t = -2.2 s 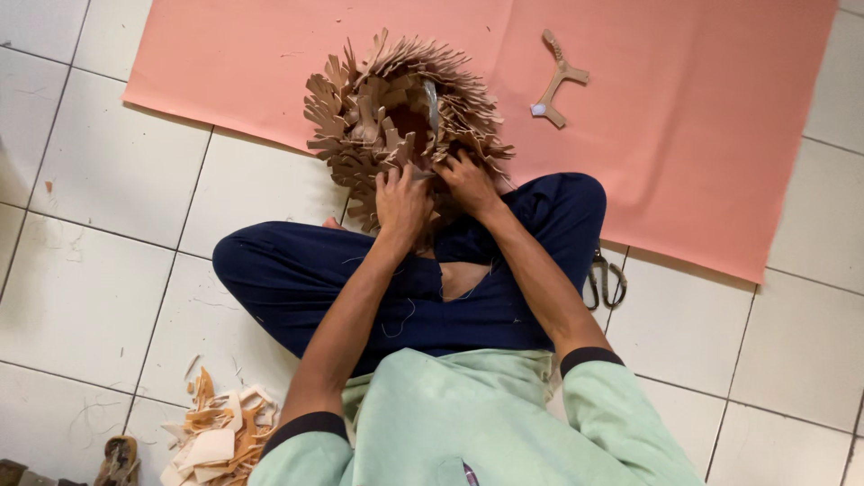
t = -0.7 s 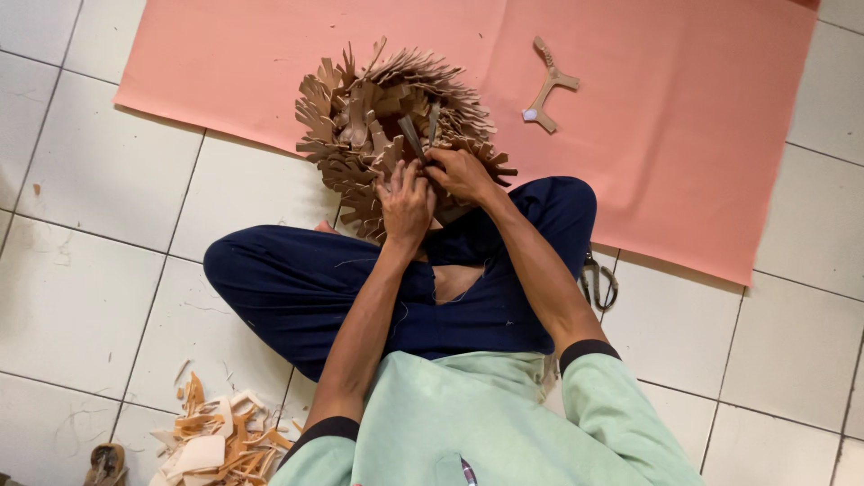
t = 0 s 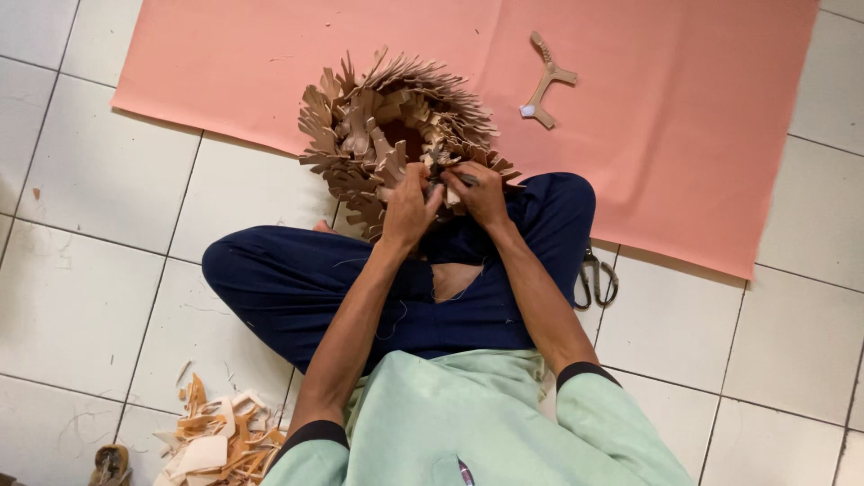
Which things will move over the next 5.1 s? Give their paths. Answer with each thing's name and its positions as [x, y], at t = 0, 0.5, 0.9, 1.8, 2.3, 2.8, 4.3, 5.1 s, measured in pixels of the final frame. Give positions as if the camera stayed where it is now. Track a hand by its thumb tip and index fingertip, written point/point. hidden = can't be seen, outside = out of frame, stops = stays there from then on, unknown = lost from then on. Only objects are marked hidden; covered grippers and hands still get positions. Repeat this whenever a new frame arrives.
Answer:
left hand: [438, 189]/[425, 173] [448, 206]/[442, 189] [408, 135]/[411, 137] [428, 186]/[425, 172] [437, 204]/[430, 201] [391, 114]/[411, 131] [392, 122]/[408, 127] [404, 165]/[415, 187]
right hand: [440, 172]/[443, 164] [438, 168]/[440, 173] [439, 174]/[433, 182] [430, 186]/[430, 183] [436, 176]/[435, 176] [443, 200]/[449, 201] [444, 186]/[437, 212] [450, 213]/[458, 200]

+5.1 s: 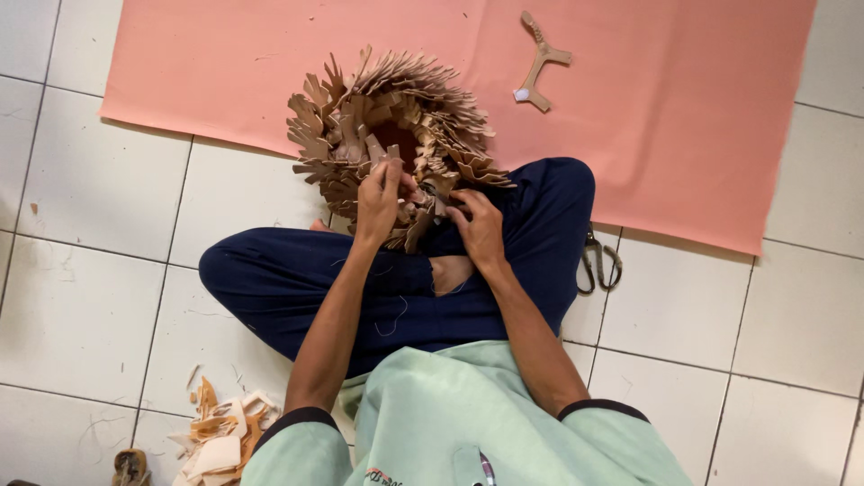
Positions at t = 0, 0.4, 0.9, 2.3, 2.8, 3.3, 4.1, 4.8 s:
bundle of tan leather cutouts: [391, 140] [391, 140] [390, 142] [394, 147] [390, 145] [274, 54] [282, 99] [282, 99]
Y-shaped tan sandal strap piece: [540, 59] [540, 59] [540, 59] [540, 59] [540, 59] [540, 59] [530, 66] [305, 230]
left hand: [395, 158]/[408, 180] [423, 157]/[434, 181] [432, 190]/[425, 162] [406, 134]/[390, 134] [348, 85]/[373, 94] [326, 73]/[296, 22] [316, 201]/[312, 192] [321, 213]/[341, 206]
right hand: [446, 204]/[453, 191] [427, 182]/[425, 175] [425, 178]/[427, 195] [445, 211]/[449, 211] [471, 186]/[455, 186] [444, 194]/[443, 186] [498, 117]/[510, 91] [355, 264]/[347, 255]

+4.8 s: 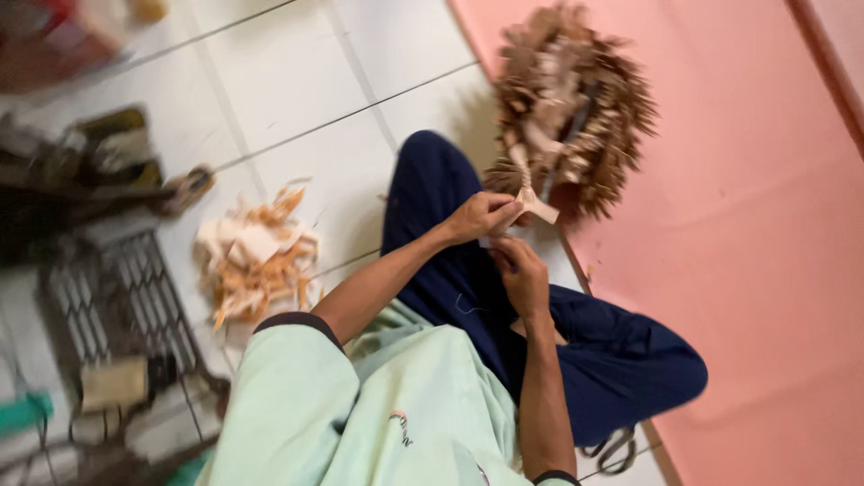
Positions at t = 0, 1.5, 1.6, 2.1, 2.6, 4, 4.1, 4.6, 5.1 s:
bundle of tan leather cutouts: [570, 111] [570, 111] [570, 111] [570, 111] [570, 111] [573, 126] [556, 118] [503, 86] [525, 106]
Y-shaped tan sandal strap piece: [524, 203] [312, 230] [260, 198] [38, 28] outside hidden hidden hidden hidden
black metal scissors: [614, 448] [614, 448] [614, 448] [614, 448] [614, 448] [614, 448] [610, 437] [626, 338] [639, 249]
left hand: [520, 201]/[530, 211] [332, 212]/[342, 215] [285, 185]/[300, 189] [96, 32]/[87, 22] outside [582, 113]/[560, 129] [559, 99]/[545, 119] [489, 71]/[501, 111] [544, 34]/[562, 59]
right hand: [494, 254]/[499, 243] [412, 254]/[417, 262] [420, 252]/[423, 261] [294, 237]/[282, 192] [325, 273]/[301, 207] [610, 414]/[630, 405] [605, 418]/[650, 433] [589, 401]/[607, 405] [642, 238]/[649, 243]

